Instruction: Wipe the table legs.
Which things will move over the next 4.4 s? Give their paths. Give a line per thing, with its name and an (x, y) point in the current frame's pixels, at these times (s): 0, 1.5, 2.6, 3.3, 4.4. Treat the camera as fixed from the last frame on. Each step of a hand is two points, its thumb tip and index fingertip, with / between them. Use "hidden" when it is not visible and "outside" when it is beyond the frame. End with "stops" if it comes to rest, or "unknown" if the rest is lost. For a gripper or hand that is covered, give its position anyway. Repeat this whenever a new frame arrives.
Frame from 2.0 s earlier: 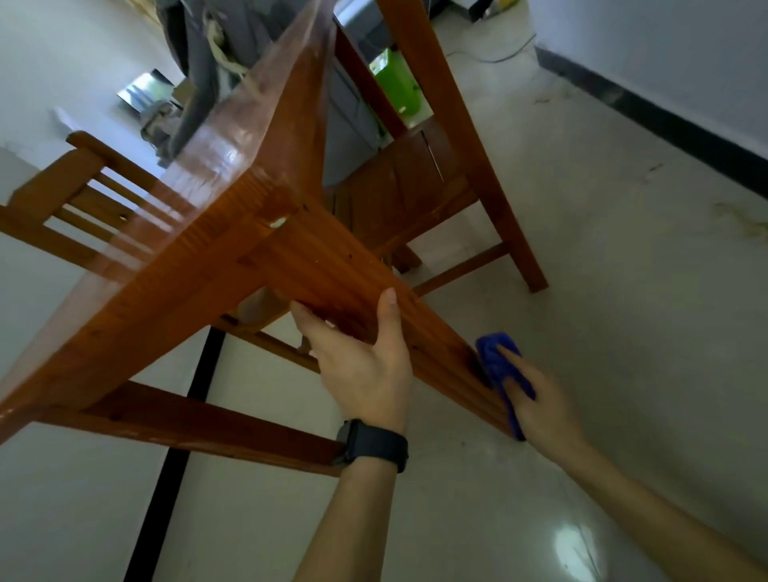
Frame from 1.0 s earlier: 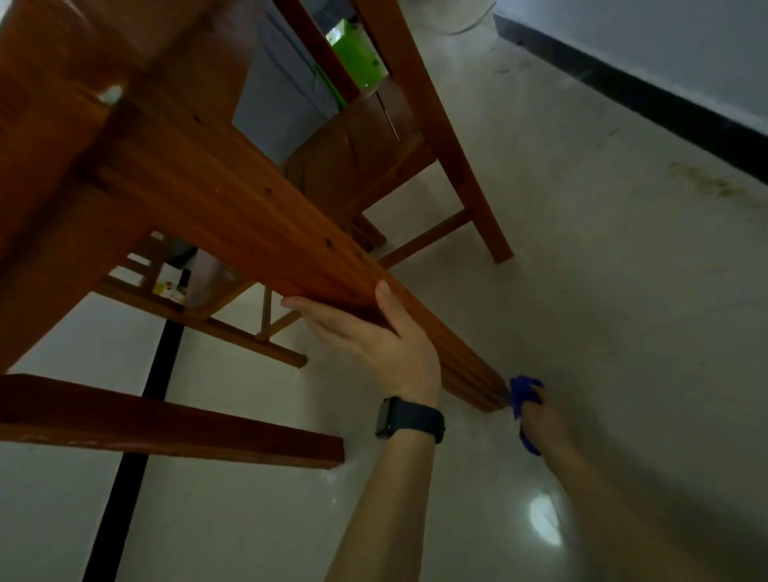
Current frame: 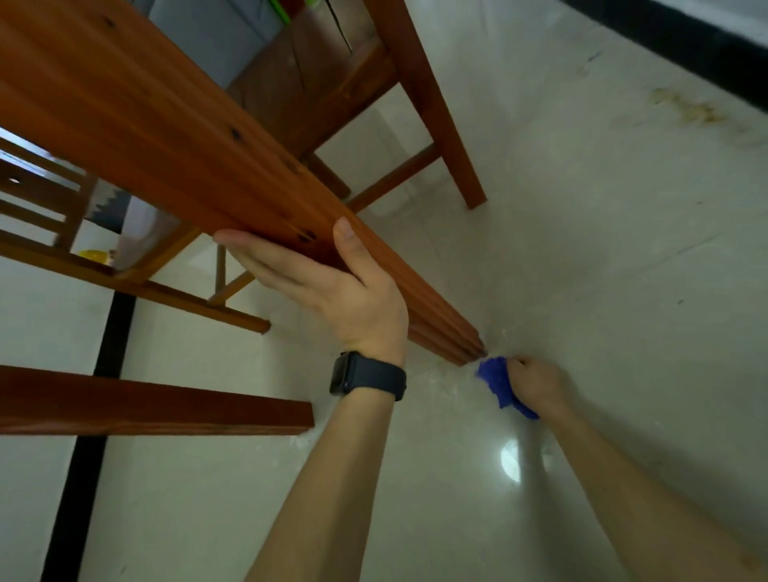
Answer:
blue cleaning cloth: (500, 384) (148, 194) (414, 342) (428, 339) (446, 366)
left hand: (329, 228)/(244, 257) (253, 283)/(267, 254) (215, 288)/(241, 241) (319, 318)/(338, 297) (329, 321)/(350, 299)
right hand: (517, 367)/(508, 383) (203, 232)/(95, 151) (424, 368)/(408, 329) (445, 372)/(423, 325) (455, 359)/(457, 351)

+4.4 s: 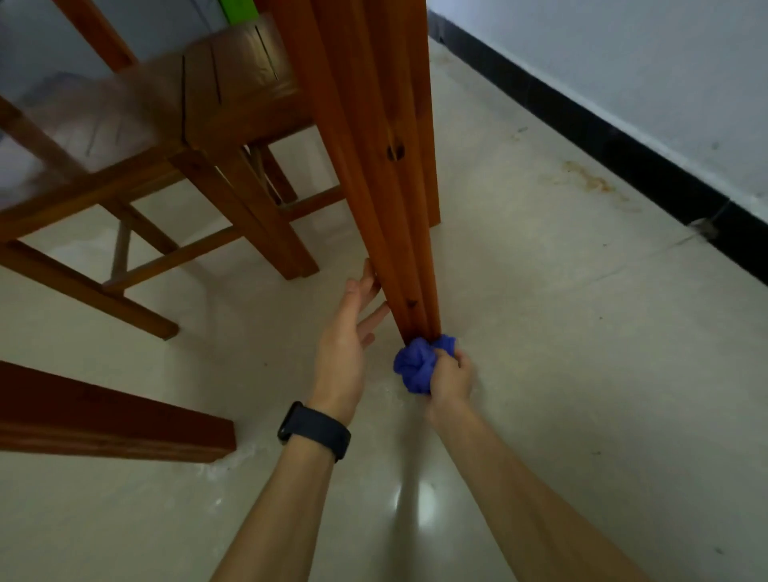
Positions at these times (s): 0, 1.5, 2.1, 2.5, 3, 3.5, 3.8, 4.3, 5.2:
blue cleaning cloth: (421, 362) (254, 105) (372, 298) (357, 255) (375, 278) (388, 307) (376, 371) (404, 442) outside
left hand: (356, 276)/(379, 256) (224, 111)/(204, 63) (352, 286)/(352, 268) (354, 262)/(354, 241) (356, 285)/(359, 273) (370, 300)/(376, 296) (362, 354)/(377, 370) (416, 420)/(412, 443) outside
right hand: (431, 355)/(433, 348) (362, 115)/outside (365, 142)/(373, 27) (370, 263)/(407, 163) (392, 304)/(418, 237) (394, 309)/(424, 240) (395, 313)/(426, 239) (407, 325)/(435, 248) outside

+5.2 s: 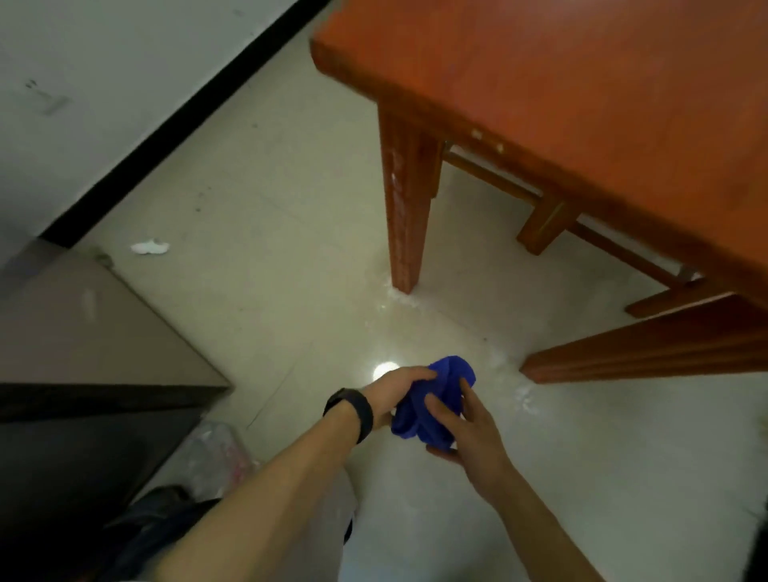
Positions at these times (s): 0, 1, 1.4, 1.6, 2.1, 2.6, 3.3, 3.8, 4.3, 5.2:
blue cleaning cloth: (434, 400) outside outside outside outside outside (225, 130) (350, 161) (371, 216) (379, 180)
left hand: (435, 377)/(440, 386) outside outside outside outside outside (224, 113)/(250, 146) (381, 143)/(420, 122) (382, 141)/(415, 114) (388, 158)/(409, 105)

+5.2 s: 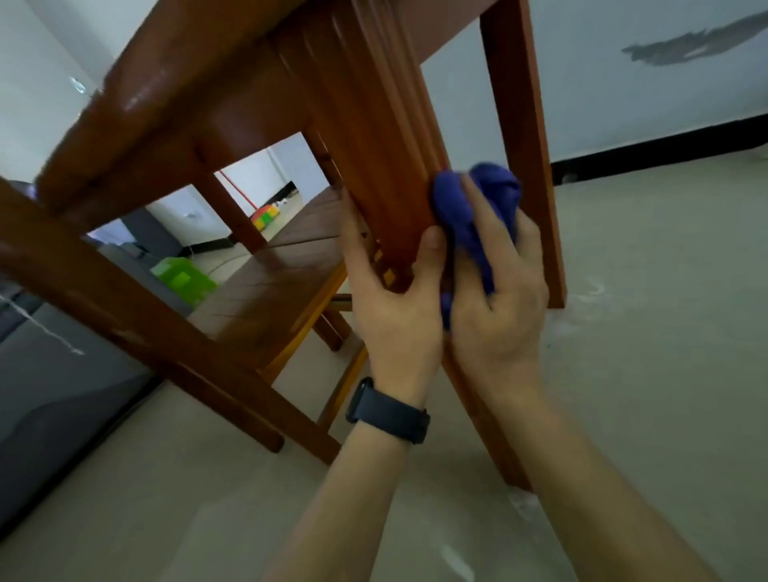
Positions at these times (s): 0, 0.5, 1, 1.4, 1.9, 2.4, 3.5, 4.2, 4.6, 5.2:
blue cleaning cloth: (474, 228) (497, 321) (511, 382) (527, 426) (536, 451) (553, 536) (467, 423) (483, 414) (535, 481) (473, 505)
left hand: (429, 229)/(346, 191) (447, 248)/(352, 196) (471, 330)/(396, 275) (480, 354)/(412, 297) (479, 354)/(407, 305) (481, 361)/(414, 310) (378, 313)/(417, 323) (412, 355)/(447, 369) (430, 367)/(460, 377) (471, 464)/(479, 480)
right hand: (463, 247)/(475, 187) (478, 345)/(494, 285) (498, 404)/(513, 354) (518, 436)/(541, 395) (531, 457)/(543, 422) (541, 515)/(538, 507) (482, 436)/(452, 415) (507, 424)/(479, 405) (549, 509)/(520, 477) (477, 497)/(480, 466)

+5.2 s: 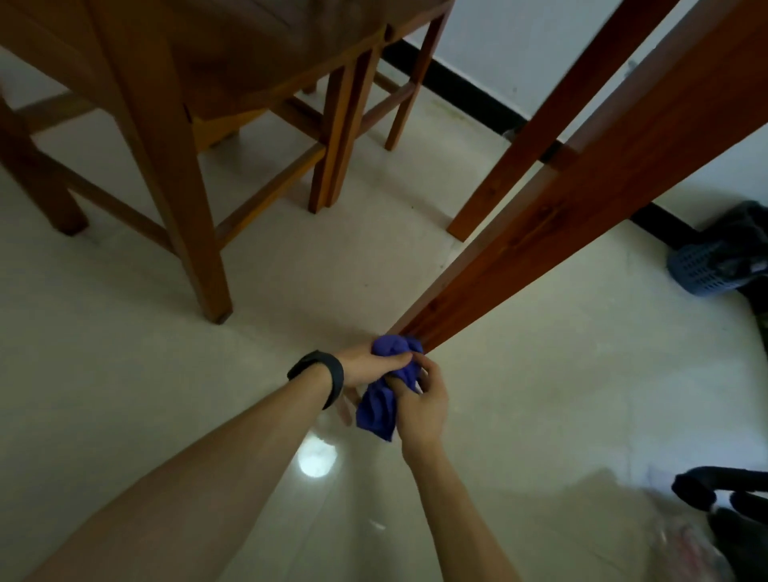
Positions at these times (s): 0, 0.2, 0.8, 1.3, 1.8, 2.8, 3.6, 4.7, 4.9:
blue cleaning cloth: (389, 382) (357, 369) (413, 303) outside (458, 207) (374, 351) (359, 423) (422, 413) outside
left hand: (412, 351)/(400, 363) (362, 347)/(361, 333) (430, 277)/(437, 276) (752, 20)/outside (471, 184)/(473, 158) (384, 326)/(392, 323) (376, 418)/(385, 418) (462, 302)/(455, 300) (393, 469)/(376, 443)
right hand: (392, 376)/(407, 353) (383, 385)/(382, 368) (497, 290)/(518, 260) (677, 165)/(752, 109) (606, 209)/(704, 155) (494, 290)/(535, 266) (393, 371)/(375, 377) (425, 419)/(431, 391) outside

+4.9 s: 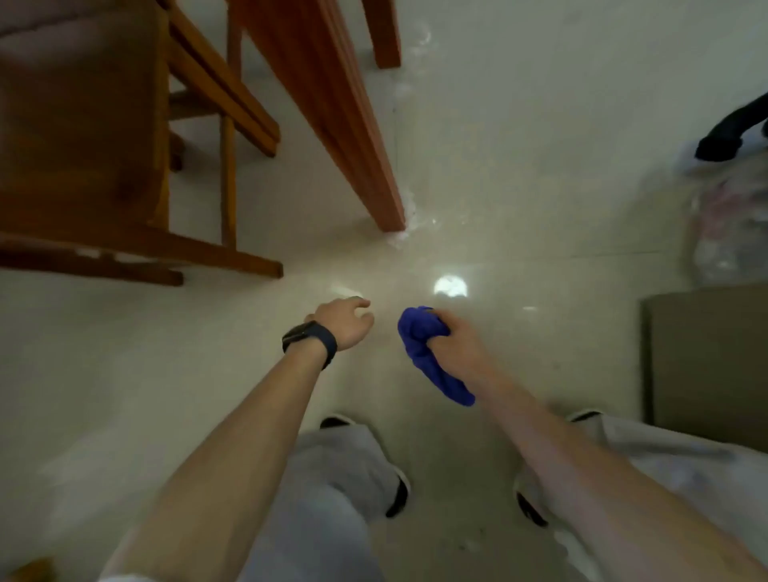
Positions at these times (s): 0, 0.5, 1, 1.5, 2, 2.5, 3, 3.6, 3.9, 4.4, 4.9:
blue cleaning cloth: (428, 348) outside hidden hidden outside outside outside outside outside outside outside
left hand: (371, 313)/(367, 303) outside unknown
right hand: (446, 349)/(420, 341) outside unknown

